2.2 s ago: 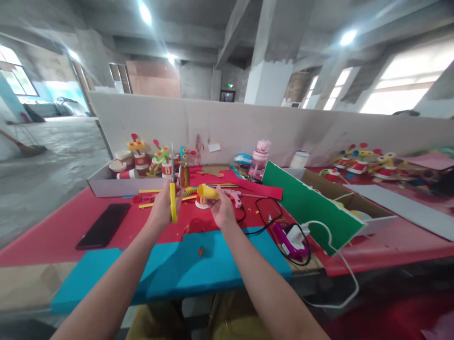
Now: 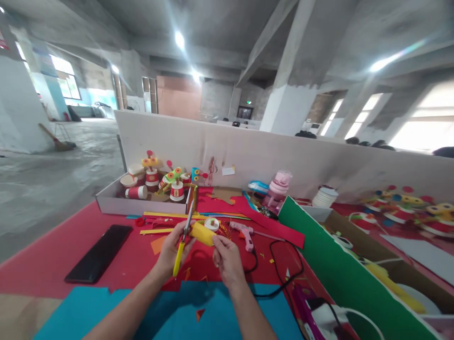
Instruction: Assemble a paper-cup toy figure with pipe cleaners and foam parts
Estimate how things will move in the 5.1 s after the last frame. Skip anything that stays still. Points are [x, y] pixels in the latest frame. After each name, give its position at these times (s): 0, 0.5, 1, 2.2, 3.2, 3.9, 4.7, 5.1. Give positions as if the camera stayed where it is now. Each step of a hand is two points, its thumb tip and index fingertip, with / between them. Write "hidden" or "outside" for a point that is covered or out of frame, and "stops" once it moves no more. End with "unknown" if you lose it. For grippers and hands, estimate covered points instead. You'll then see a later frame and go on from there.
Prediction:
yellow-handled scissors: [184, 238] [188, 240] [190, 244] [199, 248] [199, 248] [159, 254] [145, 265] [145, 265]
yellow foam tube: [204, 234] [214, 234] [223, 232] [228, 232] [227, 232] [220, 230] [215, 235] [212, 236]
left hand: [196, 240]/[194, 223] [195, 242]/[196, 225] [198, 244]/[201, 231] [195, 250]/[200, 240] [194, 250]/[199, 242] [155, 257]/[154, 247] [183, 232]/[184, 229] [200, 230]/[202, 224]
right hand: [213, 236]/[210, 240] [222, 232]/[217, 233] [231, 230]/[226, 231] [232, 230]/[229, 230] [232, 230]/[229, 230] [230, 229]/[224, 230] [231, 229]/[219, 234] [234, 230]/[214, 235]

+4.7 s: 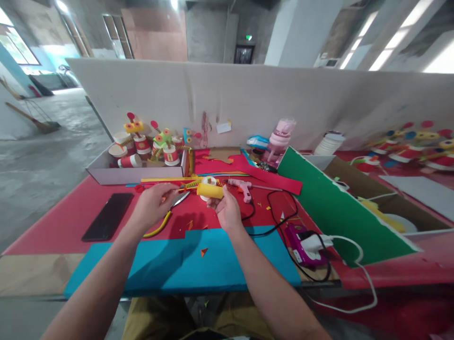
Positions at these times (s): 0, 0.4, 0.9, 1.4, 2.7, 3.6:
yellow foam tube: [210, 191] [207, 192] [197, 192] [203, 196] [188, 184] [200, 196]
pink hot glue gun: [243, 187] [243, 187] [243, 187] [243, 187] [246, 180] [237, 171]
left hand: [177, 191]/[179, 190] [194, 188]/[197, 183] [189, 192]/[192, 187] [194, 194]/[198, 187] [183, 190]/[183, 183] [195, 196]/[196, 192]
right hand: [225, 184]/[214, 190] [228, 184]/[209, 191] [224, 185]/[215, 187] [208, 192]/[207, 188] [247, 189]/[249, 185] [237, 177]/[234, 175]

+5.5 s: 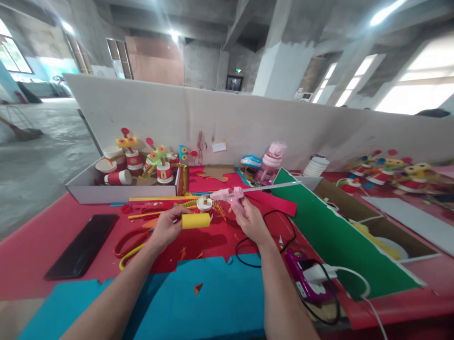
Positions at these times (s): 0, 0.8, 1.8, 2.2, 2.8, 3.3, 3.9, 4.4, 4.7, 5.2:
yellow foam tube: [196, 221] [196, 221] [196, 221] [196, 222] [197, 221] [197, 222] [195, 219] [196, 179] [201, 183] [204, 189]
pink hot glue gun: [232, 196] [233, 197] [233, 196] [235, 195] [234, 196] [235, 197] [245, 202] [248, 211] stops
left hand: [188, 220]/[192, 216] [188, 221]/[192, 217] [188, 221]/[193, 216] [187, 221]/[193, 217] [188, 221]/[193, 217] [188, 221]/[193, 217] [189, 220]/[190, 214] [189, 186]/[191, 178] [194, 188]/[199, 180] [192, 191]/[201, 185]
right hand: [234, 205]/[231, 192] [233, 205]/[233, 189] [234, 206]/[232, 192] [236, 203]/[232, 197] [230, 205]/[232, 204] [232, 206]/[233, 205] [242, 206]/[243, 214] [205, 203]/[213, 191] [198, 210]/[206, 199] [207, 205]/[212, 192]

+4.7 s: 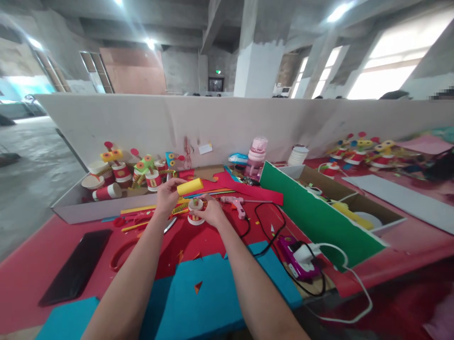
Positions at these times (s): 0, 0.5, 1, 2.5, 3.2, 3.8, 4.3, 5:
yellow foam tube: [189, 187] [193, 193] [196, 192] [194, 196] stops
left hand: [184, 193]/[187, 185] [182, 196]/[190, 189] [182, 191]/[187, 184] [184, 204]/[186, 203] stops
right hand: [191, 214]/[197, 201] [198, 207]/[202, 194] [206, 195]/[205, 196] [207, 200]/[204, 200] stops

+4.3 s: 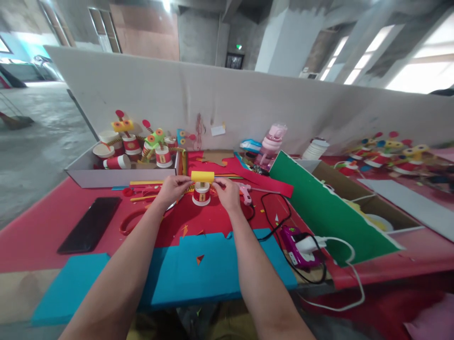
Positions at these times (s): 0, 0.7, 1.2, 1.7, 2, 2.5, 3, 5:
left hand: [192, 183]/[195, 183] [192, 183]/[194, 183] [193, 183]/[195, 183] [193, 182]/[194, 182] [190, 181]/[191, 176] [181, 175]/[180, 176] [193, 182]/[191, 161] [197, 179]/[194, 175]
right hand: [214, 182]/[211, 182] [214, 182]/[211, 183] [214, 183]/[211, 183] [213, 182]/[211, 181] [215, 181]/[213, 178] [219, 178]/[219, 177] [211, 180]/[212, 183] [211, 180]/[212, 185]

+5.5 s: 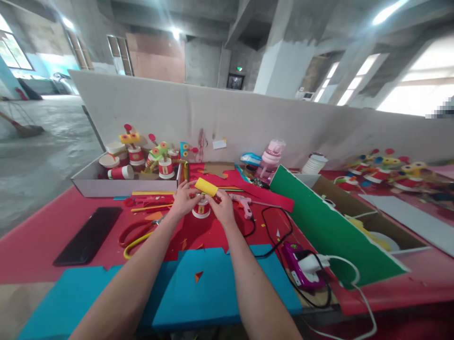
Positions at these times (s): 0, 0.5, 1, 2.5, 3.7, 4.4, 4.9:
right hand: [207, 195]/[207, 192] [209, 195]/[206, 194] [208, 196]/[205, 195] [217, 189]/[217, 190] [210, 194]/[207, 191] [210, 195]/[206, 197] [210, 195]/[206, 196]

